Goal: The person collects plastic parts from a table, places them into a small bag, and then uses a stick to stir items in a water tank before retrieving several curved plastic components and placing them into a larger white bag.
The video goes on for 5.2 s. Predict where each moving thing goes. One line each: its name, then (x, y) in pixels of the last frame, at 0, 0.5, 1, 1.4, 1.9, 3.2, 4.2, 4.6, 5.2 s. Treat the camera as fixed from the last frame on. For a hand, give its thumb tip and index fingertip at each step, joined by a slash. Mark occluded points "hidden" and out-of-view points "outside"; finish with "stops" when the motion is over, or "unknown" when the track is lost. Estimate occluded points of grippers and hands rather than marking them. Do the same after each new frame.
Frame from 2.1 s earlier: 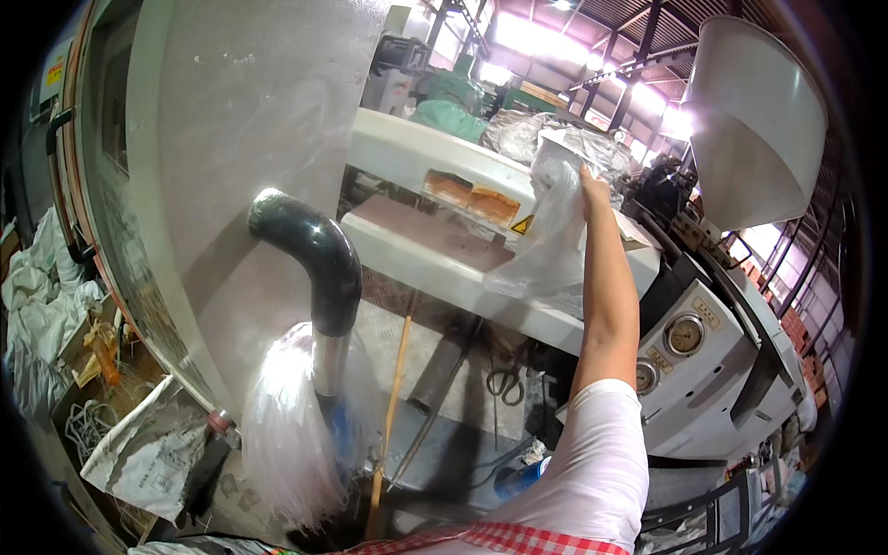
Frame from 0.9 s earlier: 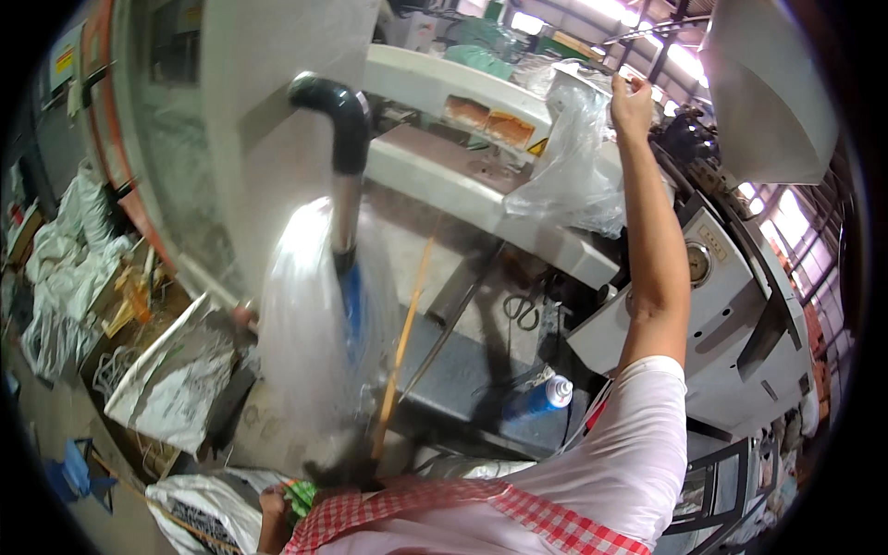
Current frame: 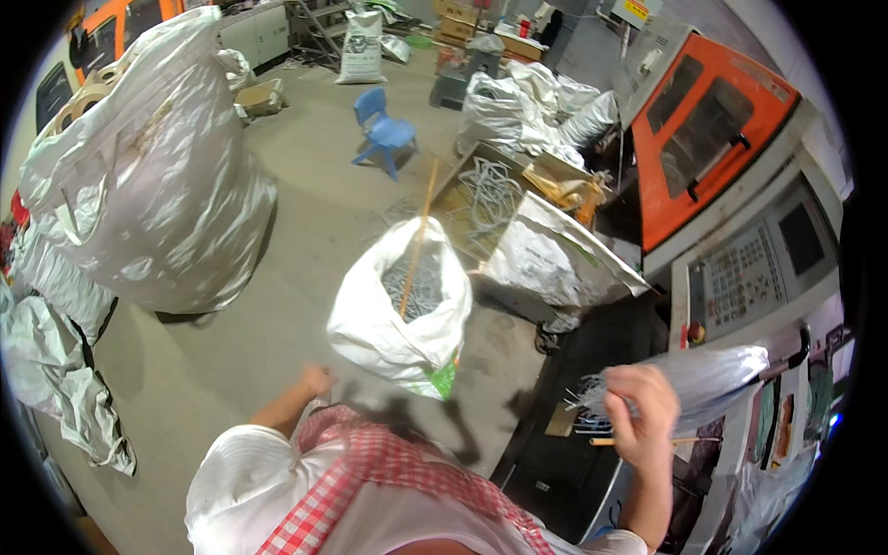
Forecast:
left hand: (334, 377)/(330, 374) (210, 317)/(210, 315) (251, 236)/(253, 235) (291, 151)/(292, 155) (322, 102)/(322, 107) (351, 53)/(349, 56) (403, 43)/(401, 45) stops
right hand: (613, 394)/(617, 385) (348, 363)/(356, 359) (351, 283)/(358, 283) (344, 163)/(348, 167) (371, 135)/(374, 138) (413, 68)/(415, 72) (495, 53)/(496, 53) stops

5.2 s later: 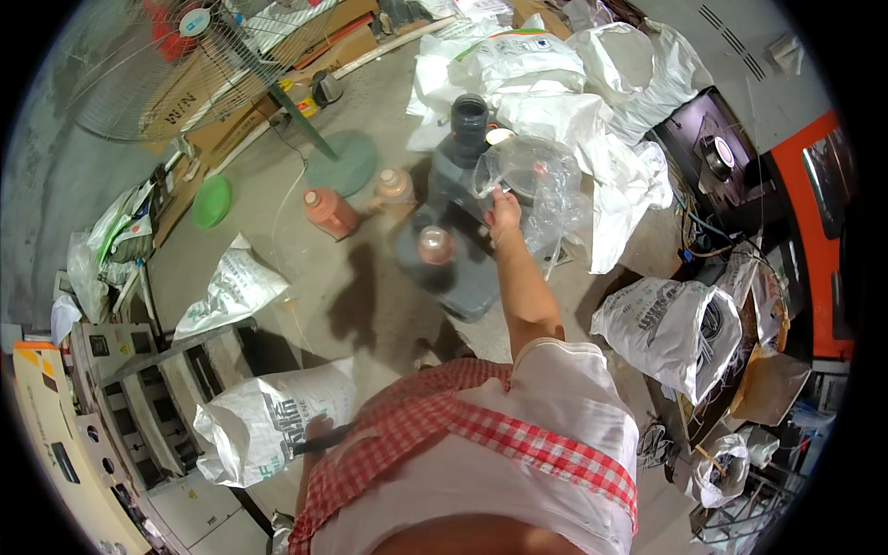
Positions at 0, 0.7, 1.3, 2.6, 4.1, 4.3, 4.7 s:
clear plastic bag: (534, 190) (539, 186) (554, 179) stops
pot lid with red knob: (536, 168) (536, 168) (536, 168) (534, 172) (526, 155) stops
left hand: (336, 422)/(328, 417) (354, 339)/(349, 332) (484, 244)/(489, 230) (523, 208)/(496, 187) (486, 177)/(473, 163) stops
right hand: (497, 189)/(498, 193) (533, 201)/(540, 206) (540, 168)/(546, 163) (539, 164)/(536, 159) (544, 148)/(535, 148) stops

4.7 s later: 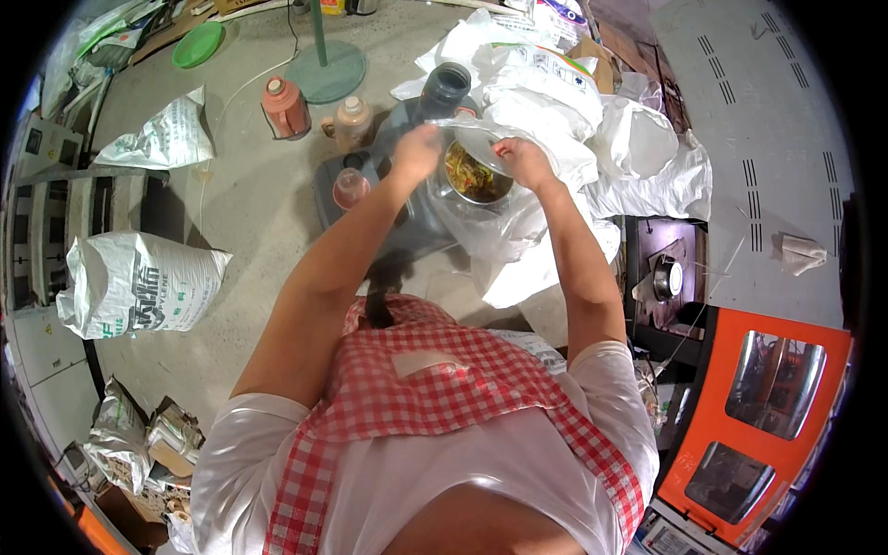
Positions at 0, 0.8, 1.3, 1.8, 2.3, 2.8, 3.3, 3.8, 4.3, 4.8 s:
clear plastic bag: (486, 194) (482, 196) (481, 193) (476, 187) (474, 194) (461, 197) (469, 195) (478, 192) (473, 199) (475, 203)
pot lid with red knob: (487, 150) (477, 169) (475, 172) (488, 174) stops
left hand: (434, 145)/(433, 128) (436, 158)/(434, 146) (433, 162)/(434, 150) (413, 161)/(409, 149) (411, 192)/(419, 174) (402, 213)/(404, 210) (410, 249)/(419, 239) (437, 193)/(420, 184) (456, 224)/(438, 207) (449, 221)/(442, 216)
right hand: (503, 155)/(498, 153) (488, 179)/(484, 175) (487, 171)/(489, 166) (474, 204)/(479, 187) (465, 242)/(491, 233) (438, 212)/(429, 209) (438, 192)/(444, 194) (451, 215)/(456, 208) (422, 253)/(432, 243) (451, 254)/(460, 245)

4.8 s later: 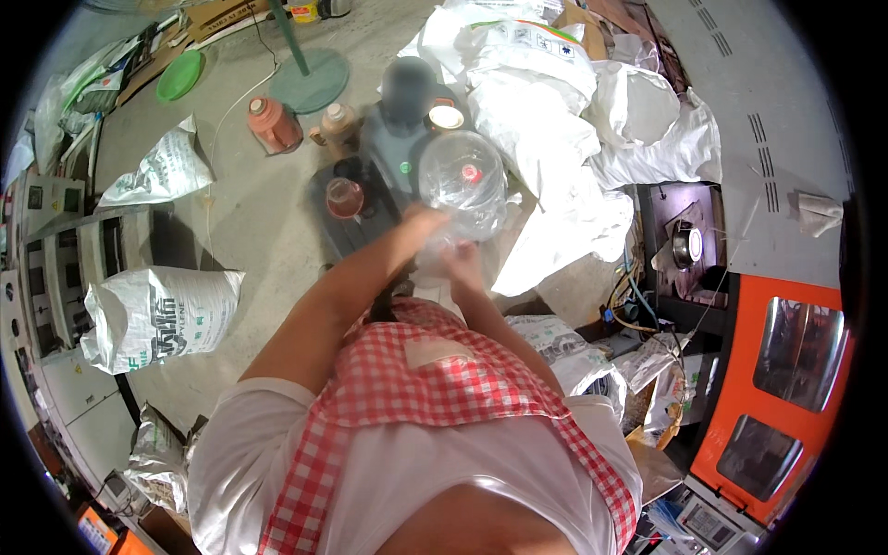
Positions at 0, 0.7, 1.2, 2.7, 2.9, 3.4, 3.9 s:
clear plastic bag: (462, 194) (457, 188) (453, 198) (198, 462) (171, 469) (122, 491) (88, 488)
round metal food pot: (462, 176) (457, 181) (454, 191) (186, 486) (159, 489) (112, 505) (82, 500)
pot lid with red knob: (468, 172) (462, 177) (459, 188) (181, 492) (154, 494) (109, 508) hidden
left hand: (438, 216)/(432, 212) (437, 209)/(419, 198) (421, 209)/(412, 195) (215, 482)/(201, 476) (188, 487)/(178, 482) (139, 503)/(135, 502) (101, 502)/(97, 503)
right hand: (442, 251)/(451, 240) (420, 254)/(422, 236) (502, 214)/(502, 212) (168, 442)/(176, 440) (138, 447)/(149, 449) (95, 470)/(105, 476) (80, 429)/(84, 430)

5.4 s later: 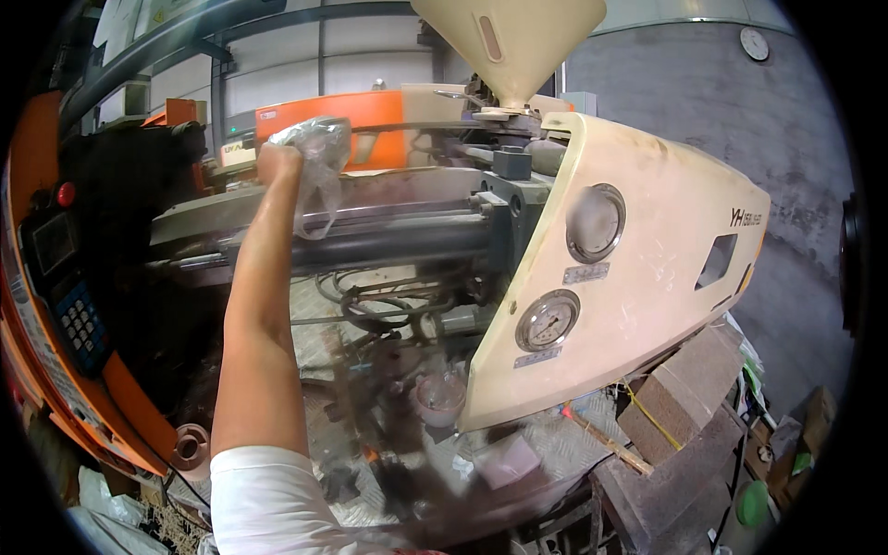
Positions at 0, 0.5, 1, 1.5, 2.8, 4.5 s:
clear plastic bag: (316, 160) (322, 167) (320, 162) (329, 166) (326, 168) (294, 164)
left hand: (285, 150)/(280, 154) (302, 150)/(291, 159) (303, 156)/(301, 159) (308, 159)/(289, 162) (286, 142)/(256, 138) (246, 131)/(256, 123)
right hand: outside/(529, 554) outside outside outside outside (321, 211)/(329, 176)

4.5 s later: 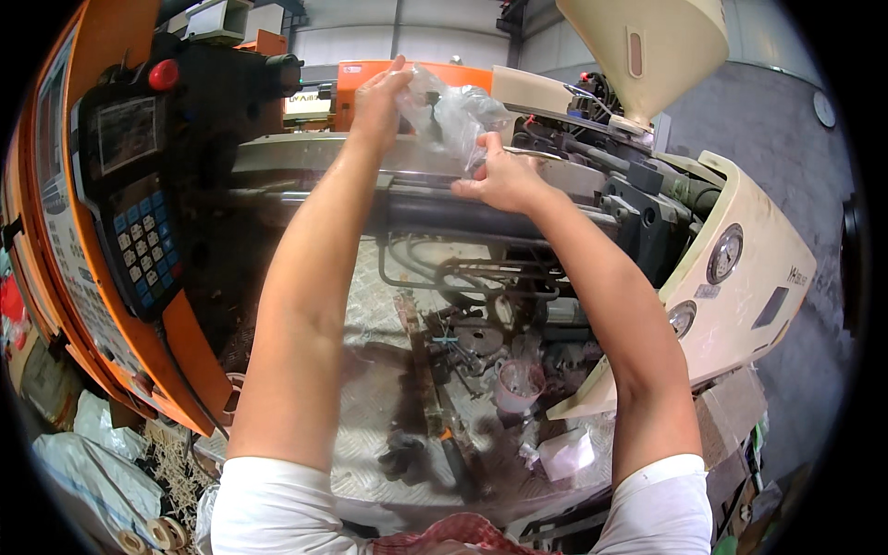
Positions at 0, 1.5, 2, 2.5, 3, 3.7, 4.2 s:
clear plastic bag: (452, 119) (455, 132) (454, 124) (445, 131) (447, 132) (462, 126) (472, 124)
left hand: (406, 69)/(413, 65) (471, 132)/(476, 117) (446, 91)/(452, 98) (448, 119)/(453, 117) (442, 110)/(446, 102) (436, 118)/(439, 115) (431, 98)/(427, 92)
right hand: (472, 175)/(485, 142) (467, 109)/(467, 101) (447, 140)/(476, 88) (458, 116)/(446, 89) (457, 116)/(456, 112) (451, 126)/(454, 111) (449, 106)/(448, 111)

